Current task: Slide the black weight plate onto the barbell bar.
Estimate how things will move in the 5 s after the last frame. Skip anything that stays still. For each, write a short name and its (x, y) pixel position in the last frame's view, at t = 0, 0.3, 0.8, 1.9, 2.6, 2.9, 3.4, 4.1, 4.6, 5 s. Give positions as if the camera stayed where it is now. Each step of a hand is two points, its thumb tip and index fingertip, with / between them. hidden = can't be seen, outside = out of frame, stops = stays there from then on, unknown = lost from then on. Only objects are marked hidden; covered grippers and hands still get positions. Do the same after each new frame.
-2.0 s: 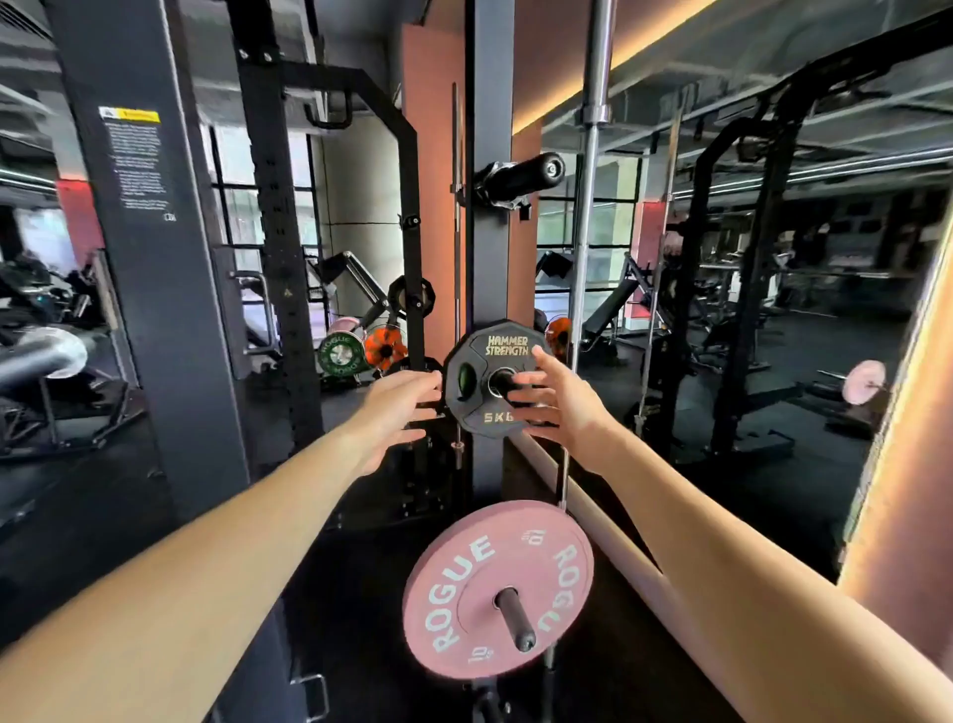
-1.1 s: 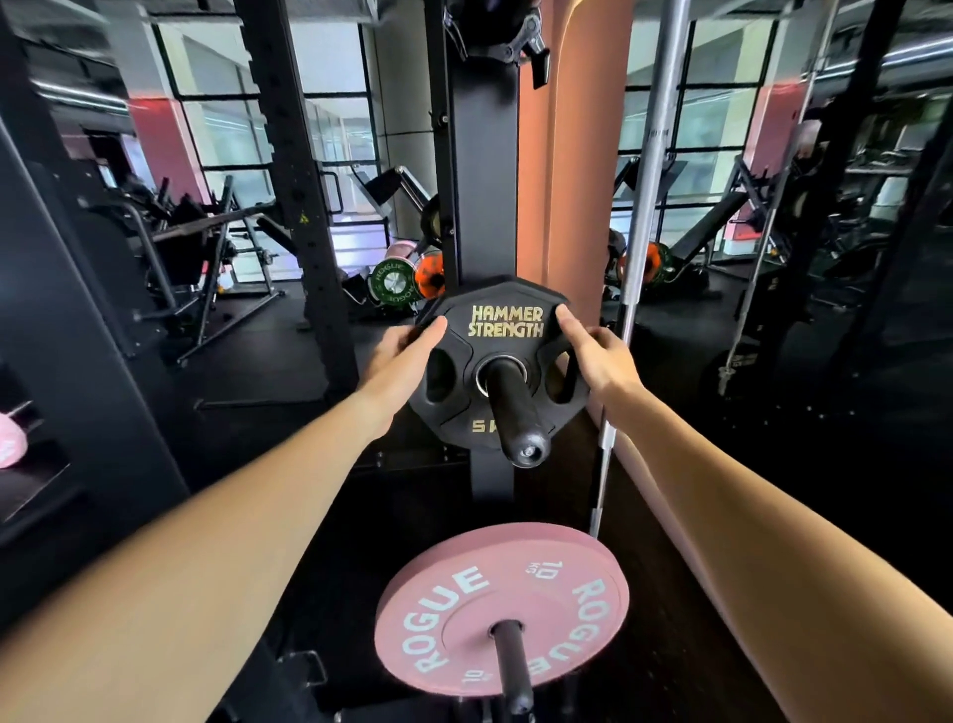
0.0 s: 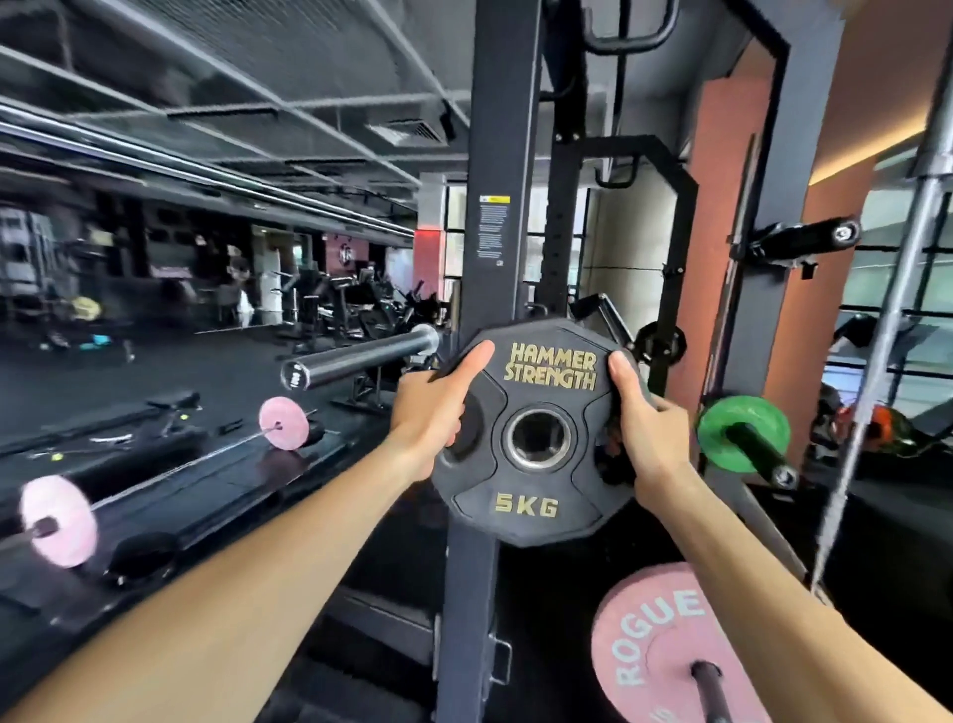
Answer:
black 5 kg weight plate: (539, 432) (380, 419) (294, 386) (303, 373) (302, 374) (301, 374) (296, 372) (322, 364) (374, 351) (416, 337)
left hand: (494, 349)/(451, 391) (321, 331)/(293, 394) (247, 320)/(225, 370) (263, 303)/(264, 343) (249, 318)/(260, 368) (248, 318)/(272, 361) (253, 319)/(253, 367) (285, 309)/(269, 352) (341, 305)/(333, 334) (389, 303)/(381, 328)
right hand: (609, 357)/(598, 402) (436, 343)/(434, 394) (341, 321)/(355, 364) (337, 338)/(350, 372) (317, 316)/(346, 350) (317, 317)/(349, 354) (313, 316)/(344, 354) (354, 318)/(374, 356) (405, 316)/(422, 352) (435, 307)/(454, 334)

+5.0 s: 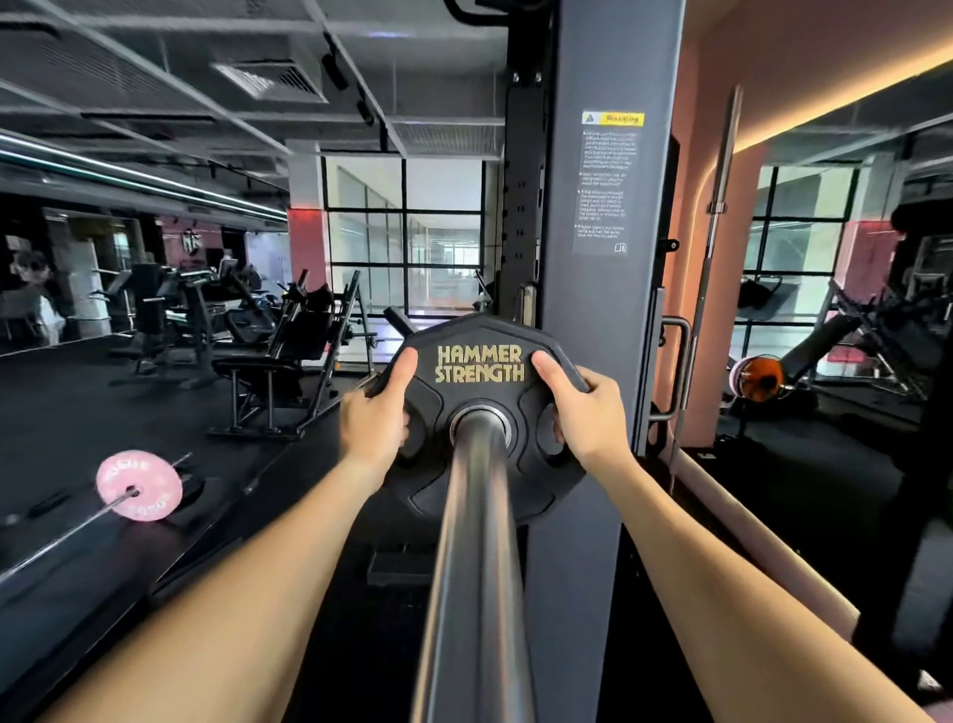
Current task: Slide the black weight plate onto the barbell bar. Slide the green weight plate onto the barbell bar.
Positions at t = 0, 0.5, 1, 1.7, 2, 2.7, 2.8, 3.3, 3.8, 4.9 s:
left hand: (414, 348)/(390, 403) (424, 355)/(412, 391) (462, 436)/(443, 437) outside outside outside outside outside outside unknown
right hand: (534, 351)/(572, 403) (536, 354)/(555, 394) (645, 496)/(642, 463) outside outside outside outside outside outside unknown

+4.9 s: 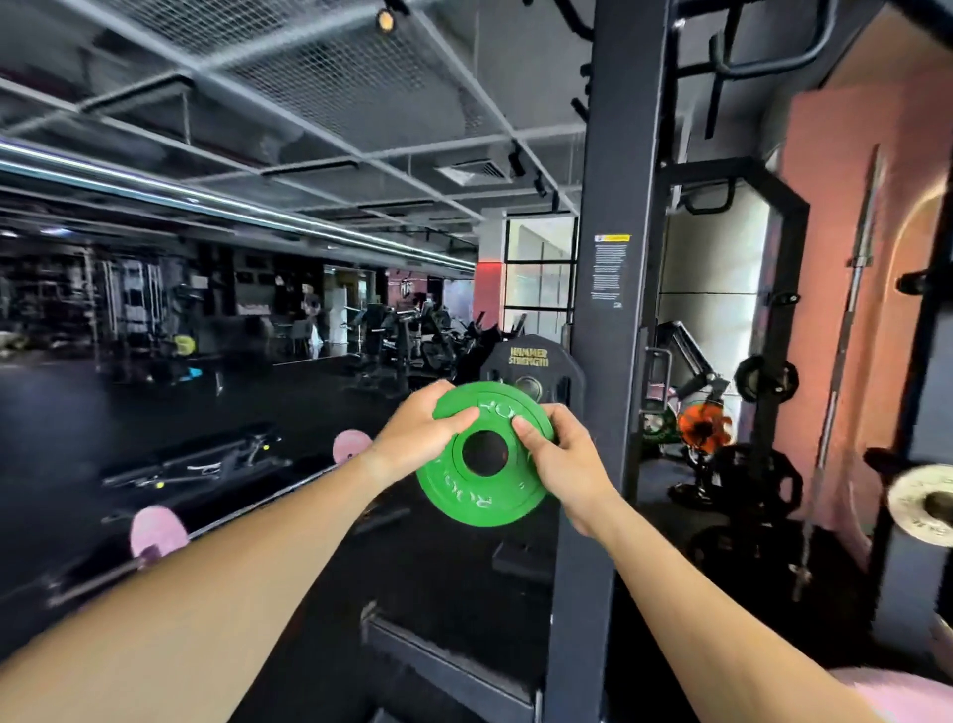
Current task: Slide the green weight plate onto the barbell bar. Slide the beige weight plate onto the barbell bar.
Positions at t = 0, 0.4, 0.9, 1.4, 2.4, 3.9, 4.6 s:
green weight plate: (485, 453) (436, 458) (452, 445) (481, 430) (529, 401) (526, 393) (526, 393)
left hand: (472, 410)/(468, 410) (409, 418)/(409, 407) (424, 405)/(426, 391) (454, 396)/(456, 384) (513, 380)/(494, 374) (648, 424)/(644, 425) outside
right hand: (510, 421)/(511, 424) (444, 425)/(448, 426) (453, 414)/(460, 413) (484, 400)/(490, 397) (537, 382)/(557, 380) (707, 457)/(713, 458) outside

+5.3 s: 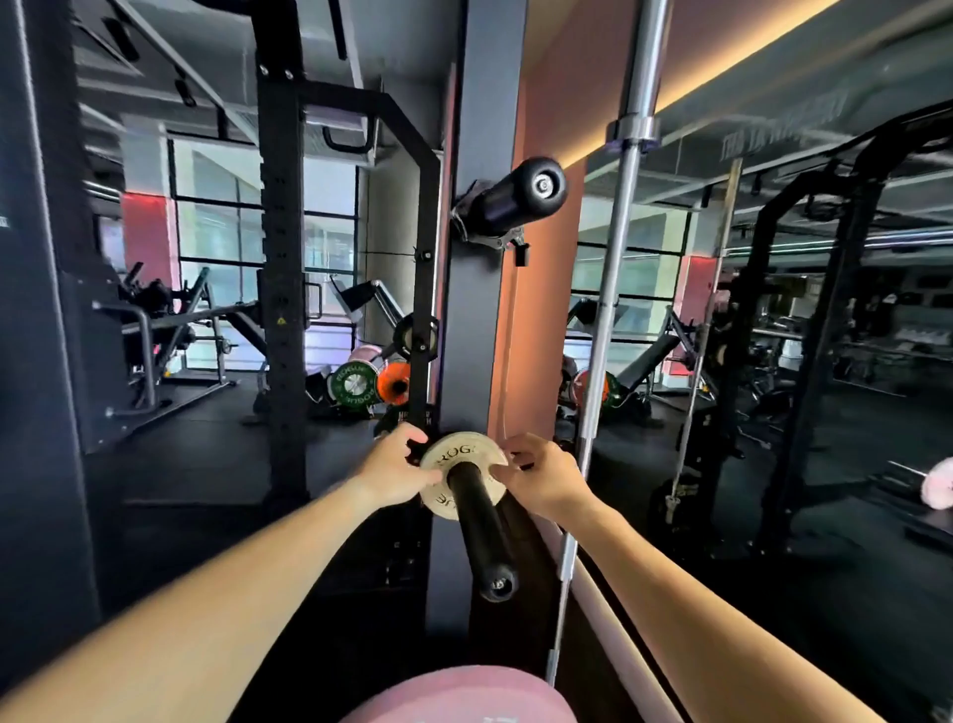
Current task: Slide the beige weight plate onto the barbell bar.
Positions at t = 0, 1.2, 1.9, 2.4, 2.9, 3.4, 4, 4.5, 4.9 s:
beige weight plate: (463, 474) (488, 576) outside hidden hidden outside outside outside outside
left hand: (441, 476)/(426, 443) (480, 556)/(459, 558) outside unknown
right hand: (491, 470)/(496, 452) (517, 563)/(527, 552) outside unknown

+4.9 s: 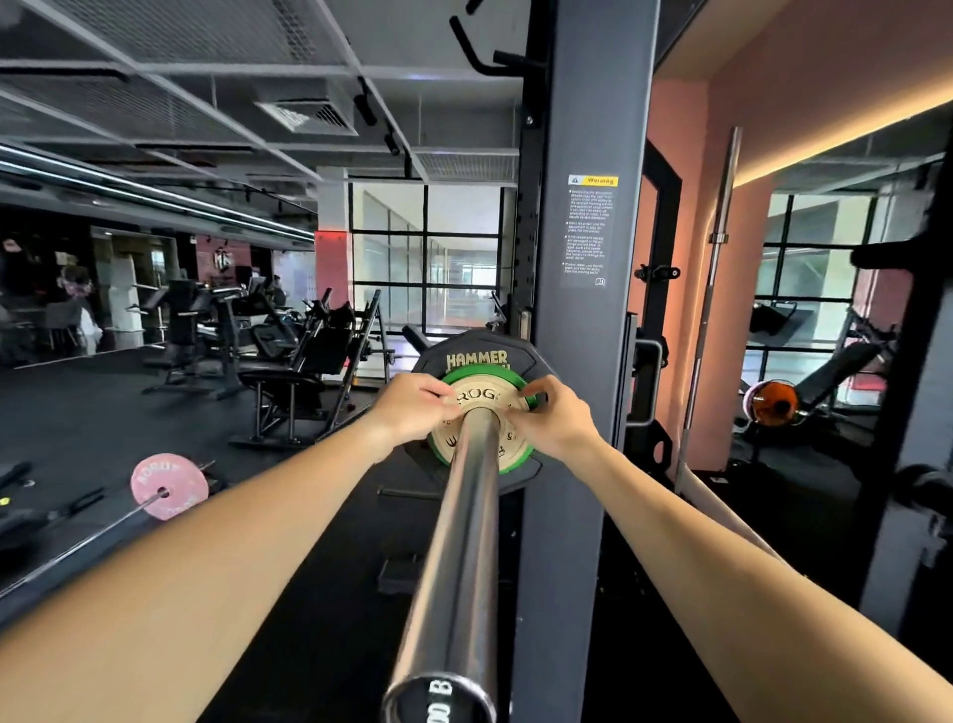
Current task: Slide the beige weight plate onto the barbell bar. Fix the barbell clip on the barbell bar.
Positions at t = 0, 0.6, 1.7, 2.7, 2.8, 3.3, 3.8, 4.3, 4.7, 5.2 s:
barbell clip: outside outside outside outside outside outside outside outside (707, 413) (476, 579)
left hand: (460, 407)/(457, 394) (678, 412)/(670, 405) outside outside outside outside outside outside (821, 502)/(803, 488) (448, 688)/(482, 722)
right hand: (511, 407)/(524, 394) (752, 435)/(751, 427) outside outside outside outside outside outside (929, 395)/(924, 361) (636, 534)/(588, 456)

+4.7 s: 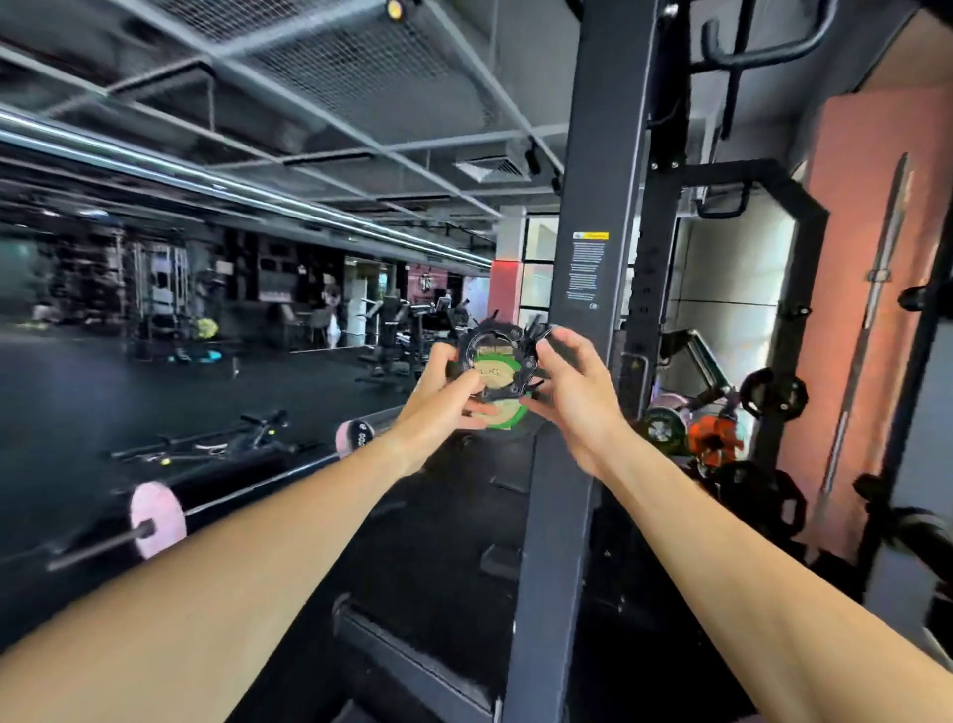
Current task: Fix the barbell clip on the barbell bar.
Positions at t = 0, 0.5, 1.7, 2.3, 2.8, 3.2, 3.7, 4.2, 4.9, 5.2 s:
barbell clip: (499, 358) (383, 398) (417, 412) (474, 393) (483, 392) (489, 389) (491, 390) (493, 392) stops
left hand: (480, 377)/(478, 372) (343, 389)/(357, 413) (401, 395)/(405, 426) (465, 375)/(463, 394) (471, 381)/(469, 400) (471, 384)/(472, 402) (470, 384)/(471, 399) (470, 384)/(472, 402) (395, 351)/(398, 355) (326, 345)/(329, 348)
right hand: (538, 345)/(542, 332) (408, 371)/(418, 355) (437, 397)/(447, 373) (485, 378)/(491, 364) (474, 361)/(487, 375) (490, 356)/(501, 367) (497, 371)/(495, 377) (502, 380)/(501, 375) (429, 347)/(429, 351) (356, 348)/(359, 348)

